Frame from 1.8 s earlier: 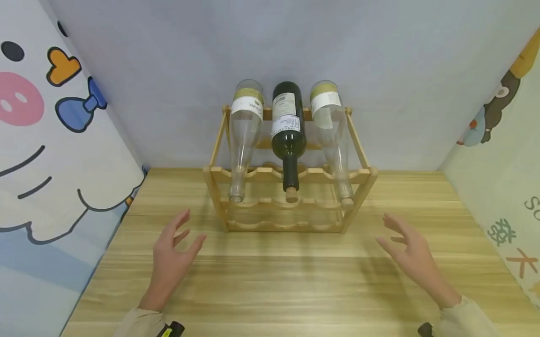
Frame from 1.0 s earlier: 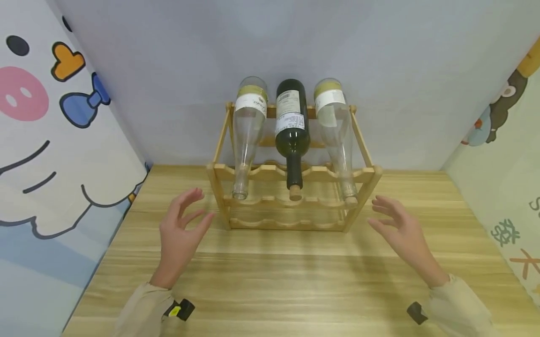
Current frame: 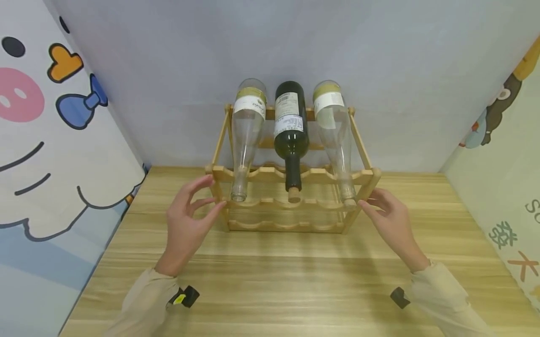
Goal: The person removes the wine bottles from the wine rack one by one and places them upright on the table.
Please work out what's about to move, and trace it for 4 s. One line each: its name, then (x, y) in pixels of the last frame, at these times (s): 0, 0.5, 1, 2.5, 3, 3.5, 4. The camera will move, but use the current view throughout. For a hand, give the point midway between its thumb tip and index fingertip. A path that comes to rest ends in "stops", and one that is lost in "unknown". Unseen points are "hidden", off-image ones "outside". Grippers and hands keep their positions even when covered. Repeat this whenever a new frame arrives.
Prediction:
left hand: (218, 191) (226, 185) (235, 177) (240, 172) (240, 169) (234, 162) (232, 153)

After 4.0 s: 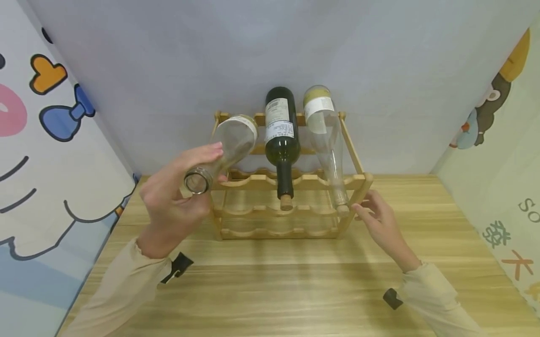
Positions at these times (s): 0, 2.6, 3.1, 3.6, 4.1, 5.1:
clear glass wine bottle with white and gold label: (226, 148) hidden hidden (214, 180) (224, 193) (236, 213)

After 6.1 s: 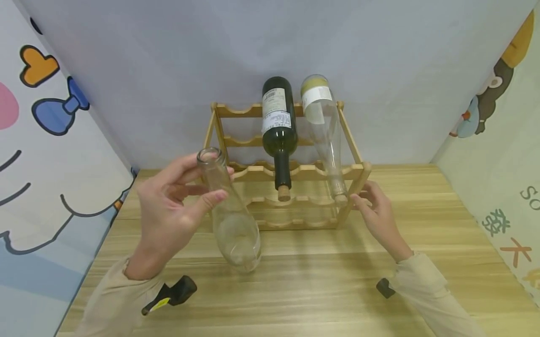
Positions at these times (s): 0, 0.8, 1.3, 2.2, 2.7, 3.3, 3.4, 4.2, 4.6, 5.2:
clear glass wine bottle with white and gold label: (231, 219) (232, 227) (236, 233) (246, 239) stops
left hand: (222, 174) (222, 187) (228, 193) (241, 203) (242, 202) (217, 193) (214, 190) (189, 177) (197, 174) (202, 170)
right hand: (345, 188) (346, 188) (345, 189) (345, 189) (346, 188) (347, 191) (348, 192) (352, 211) (350, 215) (333, 222)

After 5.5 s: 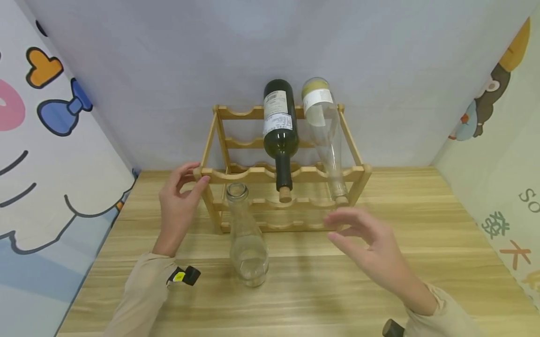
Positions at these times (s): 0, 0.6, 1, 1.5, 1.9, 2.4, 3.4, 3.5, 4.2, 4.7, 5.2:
clear glass wine bottle with white and gold label: (247, 241) (247, 241) (247, 241) (247, 241) (247, 241) (246, 239) (248, 243) (251, 243) (278, 243) (298, 245) (321, 248)
right hand: (323, 224) (295, 220) (274, 218) (250, 217) (240, 222) (237, 224) (237, 231) (239, 231) (268, 229) (289, 232) (314, 234)

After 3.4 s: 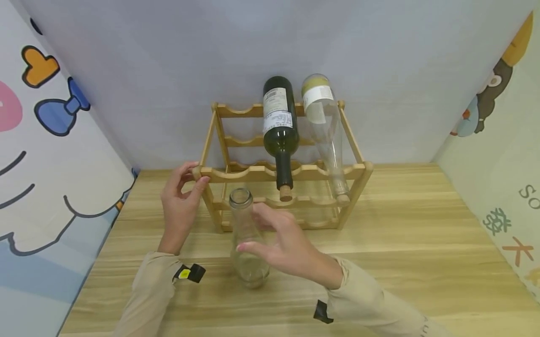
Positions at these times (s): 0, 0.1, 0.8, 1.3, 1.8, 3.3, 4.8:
clear glass wine bottle with white and gold label: (248, 242) (251, 243) (279, 243) (299, 244) (322, 247) (385, 225) (392, 176)
right hand: (238, 231) (240, 231) (269, 228) (290, 231) (315, 233) (382, 205) (390, 156)

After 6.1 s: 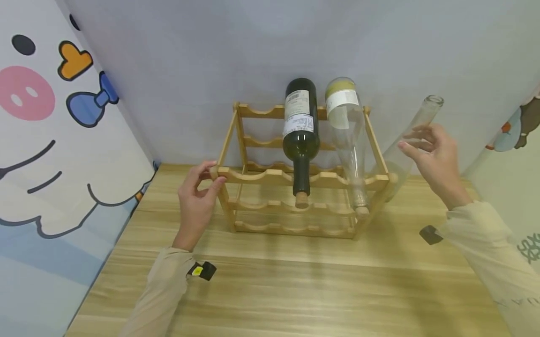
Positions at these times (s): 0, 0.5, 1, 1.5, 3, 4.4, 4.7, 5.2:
left hand: (221, 171) (220, 171) (221, 171) (221, 172) (237, 169) (293, 175) (297, 178) (302, 180)
right hand: (393, 139) (387, 138) (388, 138) (393, 144) (387, 181) (370, 189) stops

